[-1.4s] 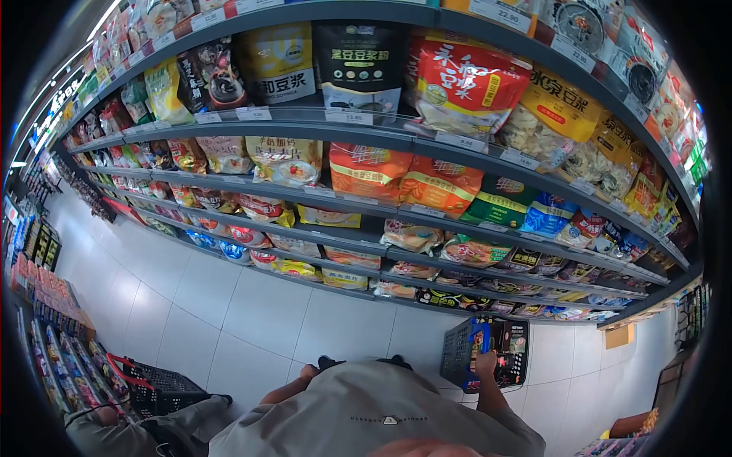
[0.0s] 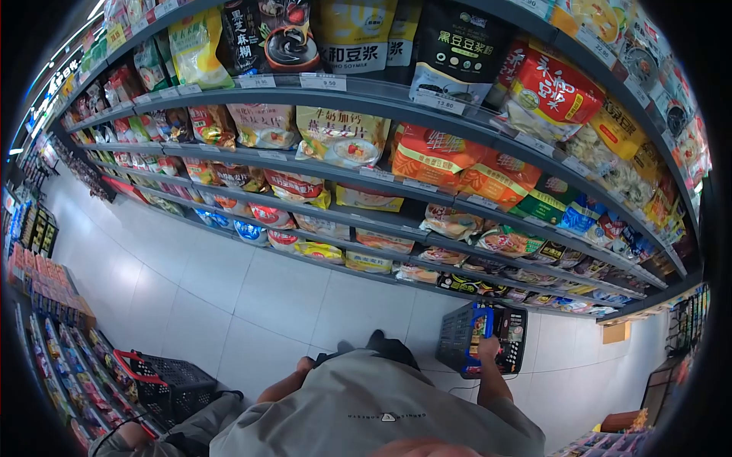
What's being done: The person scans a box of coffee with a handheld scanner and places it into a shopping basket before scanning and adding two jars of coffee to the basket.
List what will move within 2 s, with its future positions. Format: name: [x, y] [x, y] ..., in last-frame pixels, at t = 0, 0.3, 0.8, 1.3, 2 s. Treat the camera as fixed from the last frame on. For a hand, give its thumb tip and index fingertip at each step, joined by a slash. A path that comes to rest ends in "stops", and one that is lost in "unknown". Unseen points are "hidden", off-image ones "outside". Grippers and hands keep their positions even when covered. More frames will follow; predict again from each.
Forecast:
dark shopping basket with blue handles: [483, 339] [484, 338] [485, 334] [483, 333] [466, 332]
left hand: [319, 362]/[314, 365] [324, 356]/[319, 360] [328, 347]/[326, 348] [319, 345]/[319, 349] [299, 327]/[294, 332]
right hand: [481, 336]/[486, 338] [481, 333]/[485, 335] [481, 335]/[484, 338] [479, 334]/[483, 338] [466, 333]/[472, 335]

